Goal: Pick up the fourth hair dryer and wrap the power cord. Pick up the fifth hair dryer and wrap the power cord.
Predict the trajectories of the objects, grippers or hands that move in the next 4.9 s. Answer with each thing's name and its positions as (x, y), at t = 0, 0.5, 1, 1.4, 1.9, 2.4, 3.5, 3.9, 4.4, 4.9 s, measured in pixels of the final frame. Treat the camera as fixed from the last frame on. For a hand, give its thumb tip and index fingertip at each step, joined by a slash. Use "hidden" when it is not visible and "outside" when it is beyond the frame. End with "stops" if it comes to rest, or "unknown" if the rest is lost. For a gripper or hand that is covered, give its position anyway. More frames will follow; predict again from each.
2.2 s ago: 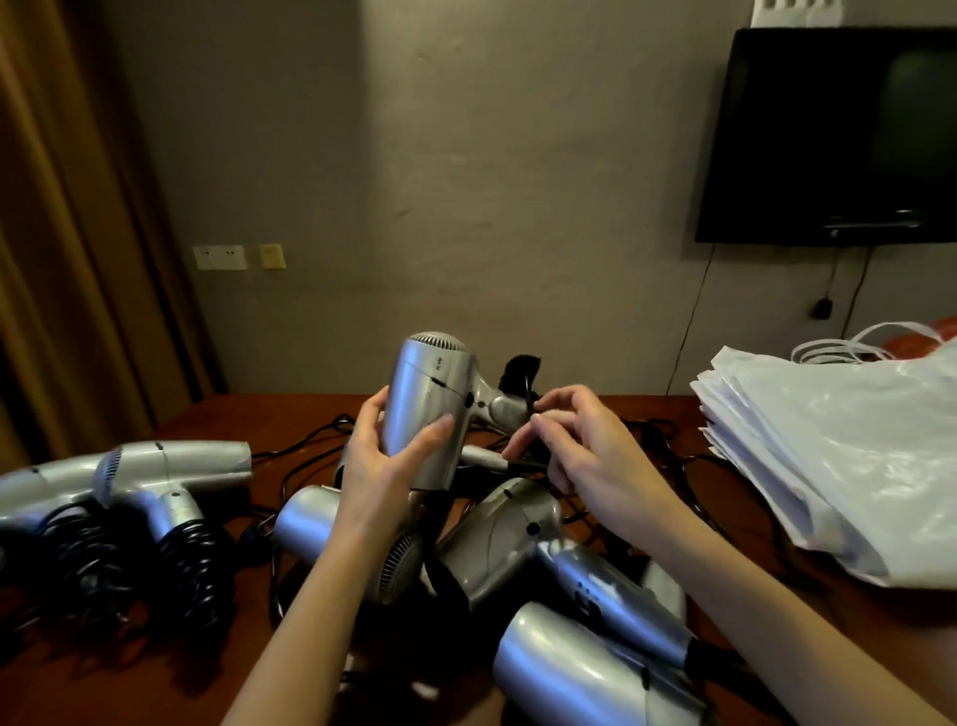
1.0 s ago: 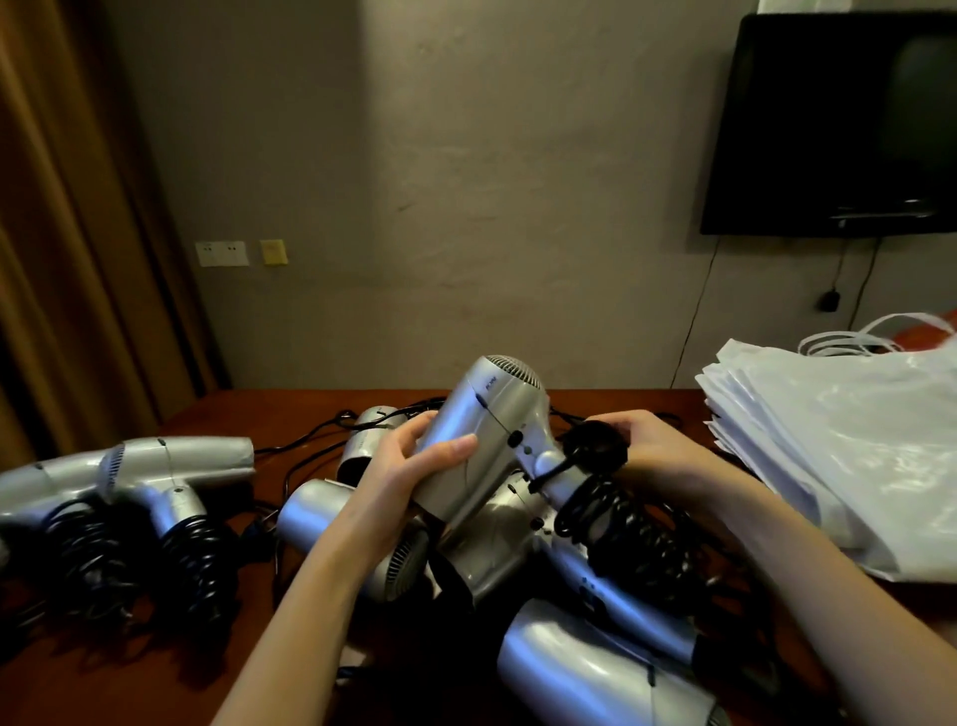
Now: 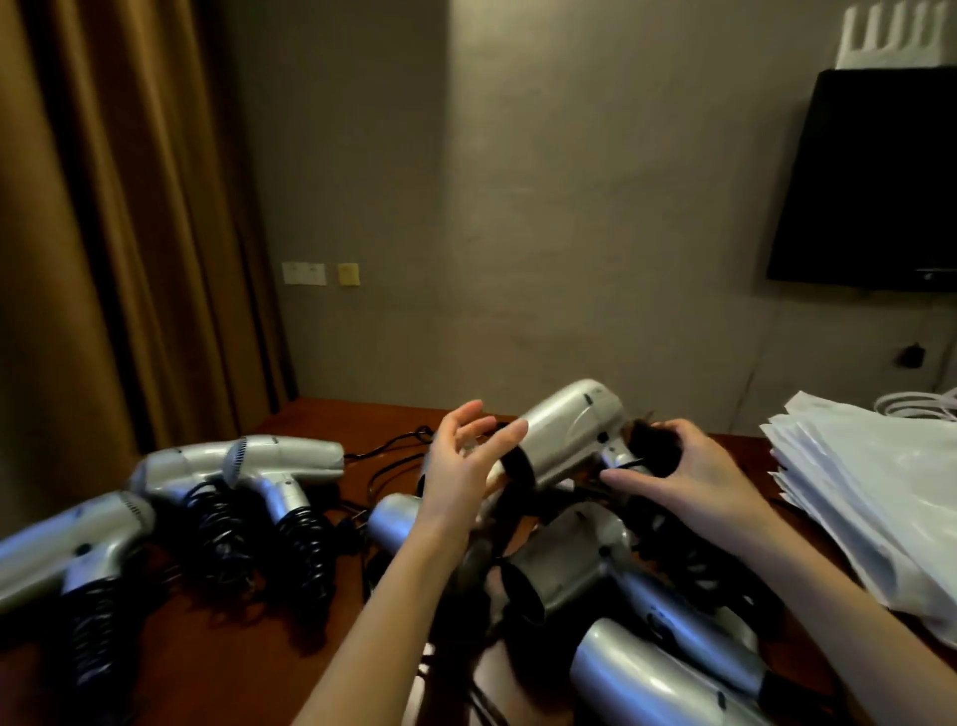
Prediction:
silver hair dryer with black cord: (586, 434) (357, 445) (149, 508) stops
silver hair dryer with black cord: (586, 551) (586, 551) (586, 551) (586, 551) (577, 551) (587, 488) (604, 365) (575, 309) (480, 269) (597, 317)
left hand: (538, 430)/(494, 404) (298, 478)/(281, 451) (62, 535)/(39, 499) (215, 531)/(230, 491) (524, 562)/(528, 537) (614, 529)/(562, 496) (639, 360)/(672, 391) (597, 296)/(607, 336) (510, 262)/(517, 291) (634, 308)/(649, 334)
right hand: (598, 478)/(634, 435) (321, 511)/(386, 468) (99, 556)/(187, 542) (208, 542)/(265, 516) (596, 569)/(619, 556) (638, 546)/(644, 527) (685, 328)/(683, 364) (632, 466)/(631, 460) (669, 398)/(667, 430) (665, 306)/(654, 313)

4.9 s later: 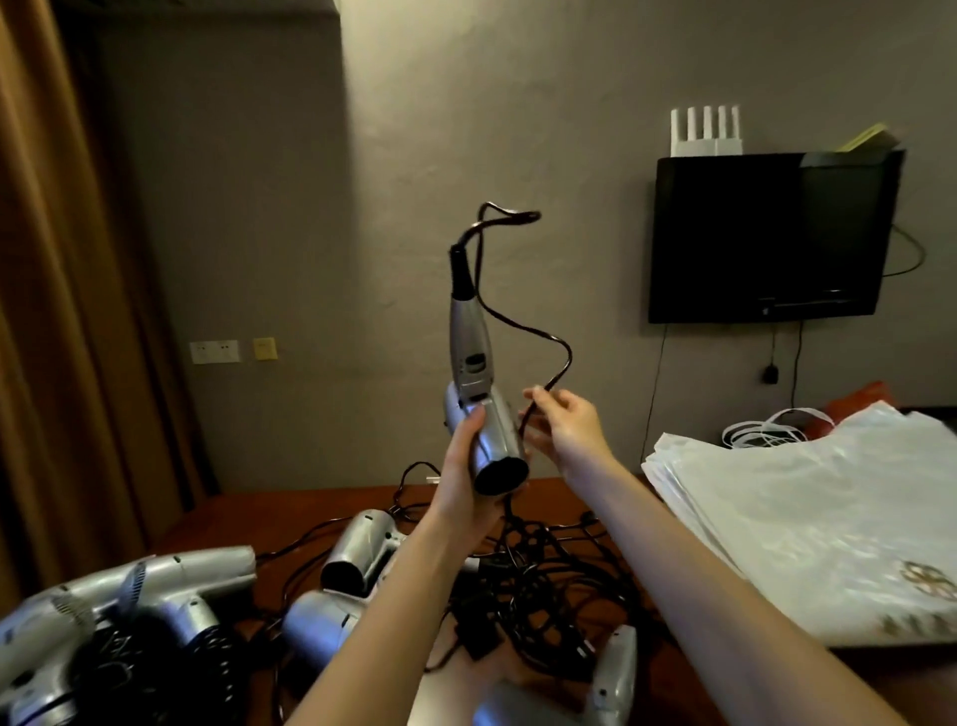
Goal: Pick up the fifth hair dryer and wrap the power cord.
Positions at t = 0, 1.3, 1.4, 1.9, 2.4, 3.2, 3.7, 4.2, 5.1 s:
silver hair dryer with black cord: (478, 404) (399, 429) (422, 422) (422, 389) (335, 422) (343, 412) (373, 429) (399, 422) (306, 427)
left hand: (496, 404)/(519, 417) (410, 436)/(434, 452) (432, 421)/(464, 439) (435, 386)/(452, 404) (342, 422)/(396, 446) (363, 415)/(393, 445) (386, 427)/(415, 433) (407, 424)/(446, 434) (325, 431)/(346, 453)
right hand: (529, 391)/(521, 399) (541, 420)/(530, 439) (535, 398)/(526, 420) (466, 548)/(471, 575) (466, 460)/(473, 499) (473, 564)/(479, 594) (488, 365)/(486, 406) (459, 400)/(447, 428) (417, 493)/(418, 509)

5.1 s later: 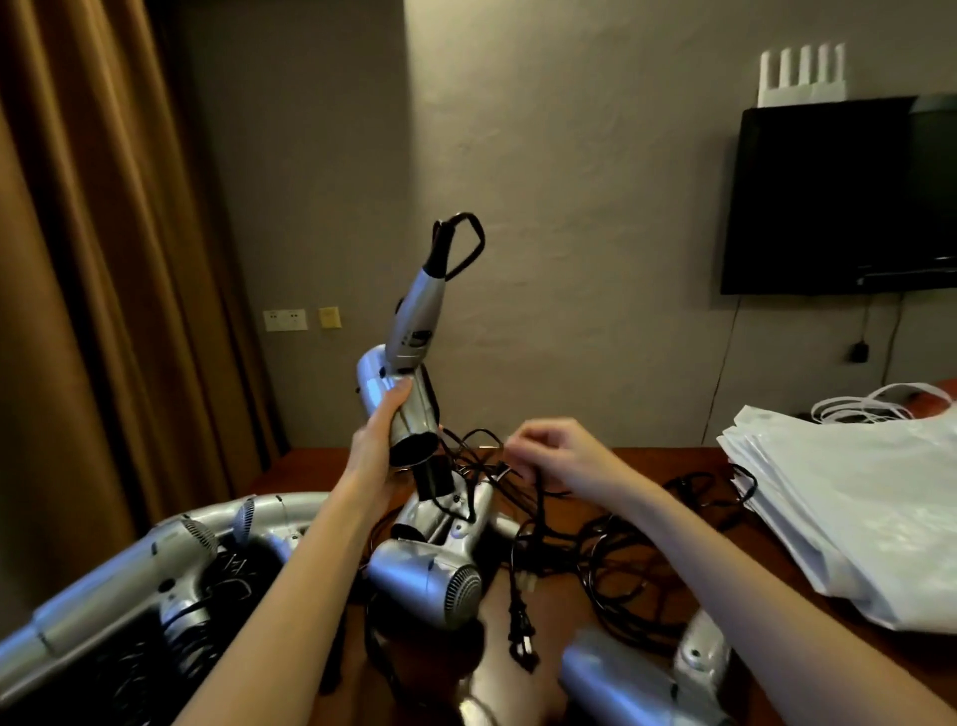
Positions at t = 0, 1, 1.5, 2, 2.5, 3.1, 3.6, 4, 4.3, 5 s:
silver hair dryer with black cord: (401, 377) (489, 445) (506, 469) (517, 484) (485, 467) (516, 485) (485, 471) (486, 469) (503, 480) (508, 483)
left hand: (415, 384)/(430, 408) (480, 450)/(480, 465) (507, 471)/(491, 469) (519, 494)/(490, 470) (482, 470)/(468, 465) (515, 492)/(500, 473) (491, 468)/(468, 466) (477, 470)/(471, 470) (495, 482)/(490, 481) (508, 492)/(479, 452)
right hand: (503, 446)/(504, 462) (656, 439)/(634, 449) (605, 517)/(596, 523) (635, 505)/(632, 520) (615, 519)/(595, 500) (641, 516)/(642, 531) (620, 501)/(600, 479) (613, 528)/(591, 551) (604, 553)/(628, 570) (646, 519)/(633, 536)

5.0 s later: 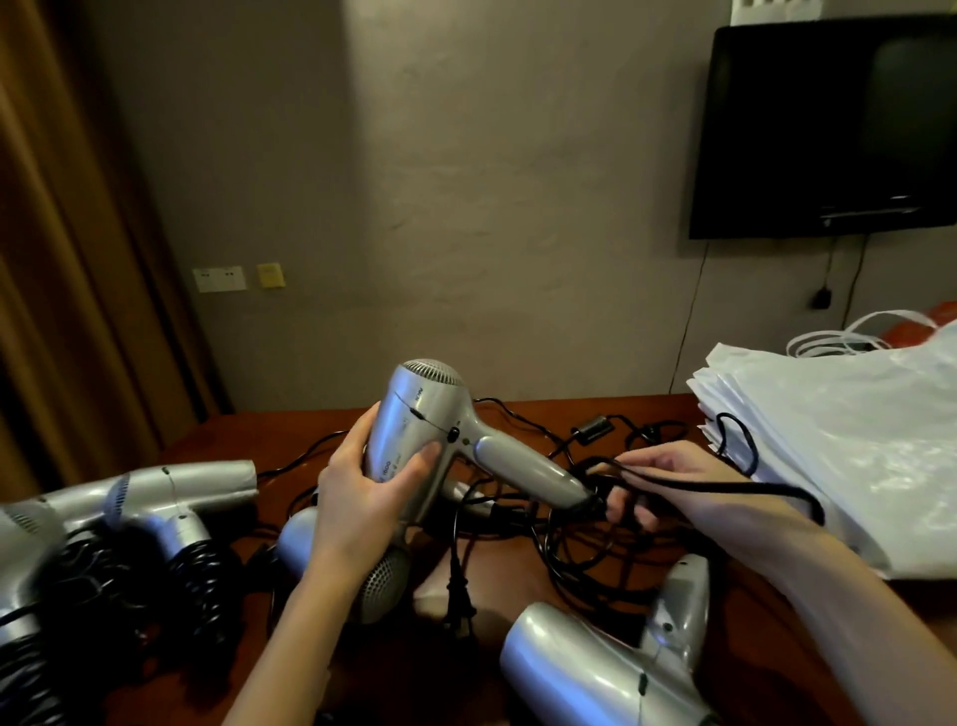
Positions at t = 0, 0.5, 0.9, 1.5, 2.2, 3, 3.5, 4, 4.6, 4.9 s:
silver hair dryer with black cord: (440, 436) (419, 426) (406, 413) (420, 423) (446, 442) (410, 426) (435, 433) (464, 464) (418, 426) (399, 425)
left hand: (436, 446)/(405, 400) (415, 438)/(371, 399) (407, 436)/(370, 399) (405, 430)/(399, 422) (442, 466)/(409, 404) (413, 443)/(366, 395) (416, 435)/(419, 430) (448, 470)/(438, 429) (415, 439)/(380, 399) (390, 430)/(364, 407)
right hand: (608, 470)/(591, 491) (614, 503)/(586, 469) (601, 502)/(558, 448) (557, 483)/(575, 557) (603, 486)/(582, 495) (587, 457)/(550, 470) (537, 502)/(540, 545) (579, 547)/(612, 557) (582, 467)/(558, 460) (558, 483)/(535, 448)

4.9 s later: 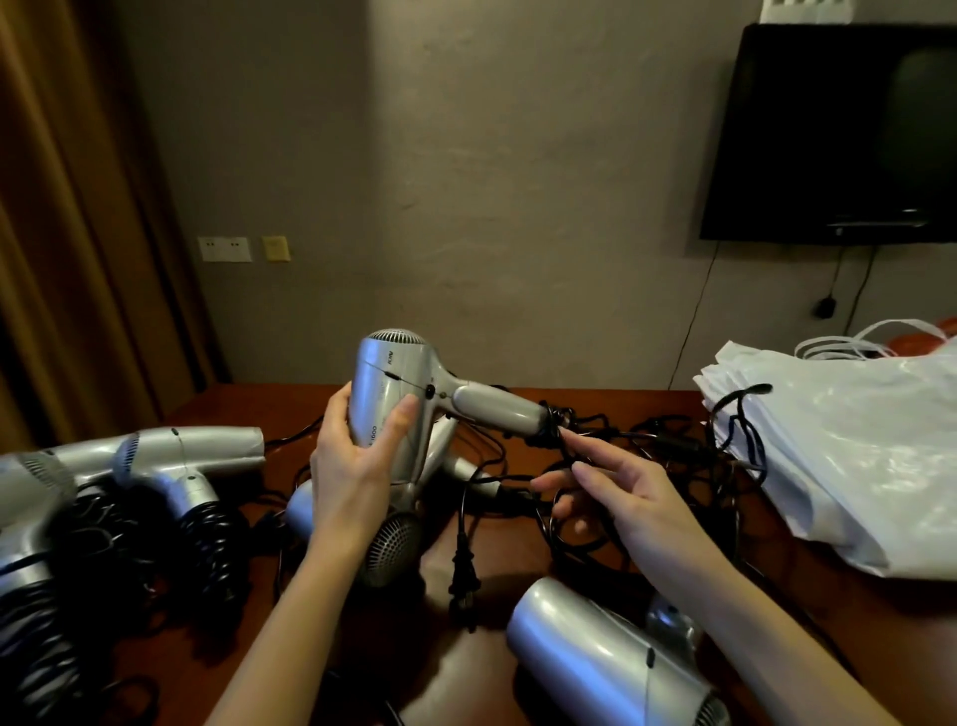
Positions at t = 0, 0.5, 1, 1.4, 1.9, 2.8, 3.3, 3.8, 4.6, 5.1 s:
silver hair dryer with black cord: (417, 398) (440, 391) (462, 413) (479, 430) (433, 397) (462, 405) (484, 432) (474, 422) (444, 404) (399, 386)
left hand: (411, 402)/(381, 379) (422, 393)/(412, 387) (443, 409)/(446, 424) (470, 435)/(458, 410) (429, 408)/(399, 376) (448, 402)/(444, 405) (474, 435)/(461, 415) (473, 432)/(442, 393) (449, 407)/(404, 380) (397, 391)/(352, 381)
right hand: (572, 465)/(551, 430) (567, 466)/(550, 510) (603, 495)/(652, 524) (606, 467)/(617, 491) (606, 448)/(596, 446) (567, 480)/(595, 525) (621, 506)/(648, 521) (608, 457)/(598, 473) (573, 476)/(554, 432) (513, 420)/(496, 379)

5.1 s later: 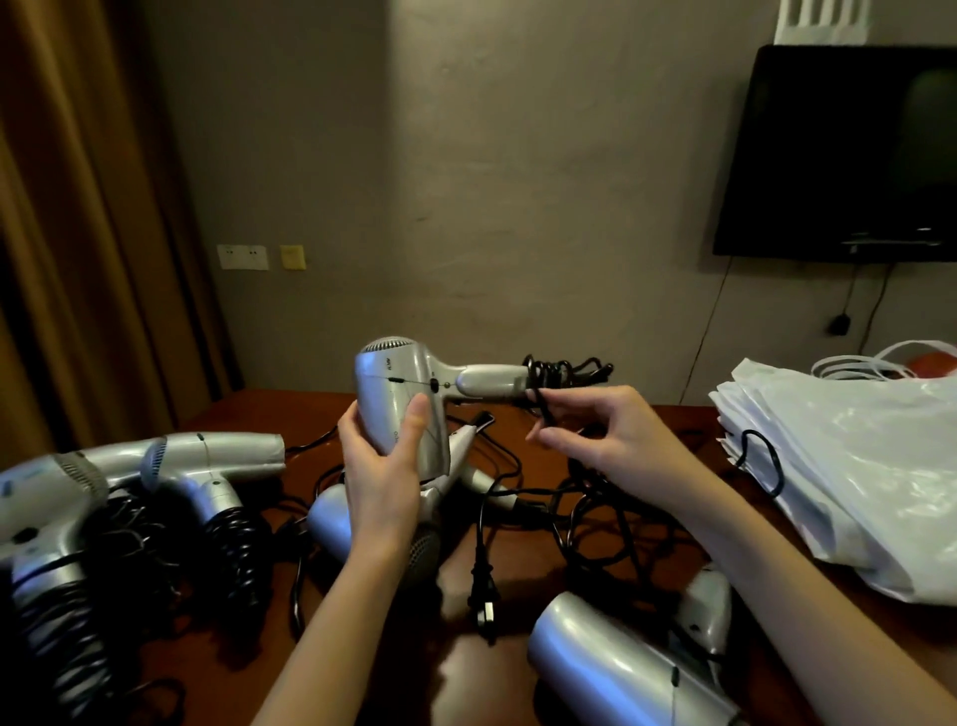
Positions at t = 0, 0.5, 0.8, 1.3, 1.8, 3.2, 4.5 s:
silver hair dryer with black cord: (423, 395) (431, 393) (441, 394) (457, 400) (488, 425) (424, 394) (430, 393)
left hand: (422, 400)/(375, 389) (425, 383)/(411, 399) (423, 395)/(427, 399) (439, 395)/(449, 400) (483, 437)/(464, 401) (421, 386)/(391, 388) (420, 390)/(423, 403)
right hand: (535, 432)/(518, 391) (515, 425)/(510, 421) (539, 460)/(523, 466) (560, 454)/(571, 457) (616, 443)/(637, 452) (572, 443)/(529, 454) (542, 467)/(531, 432)

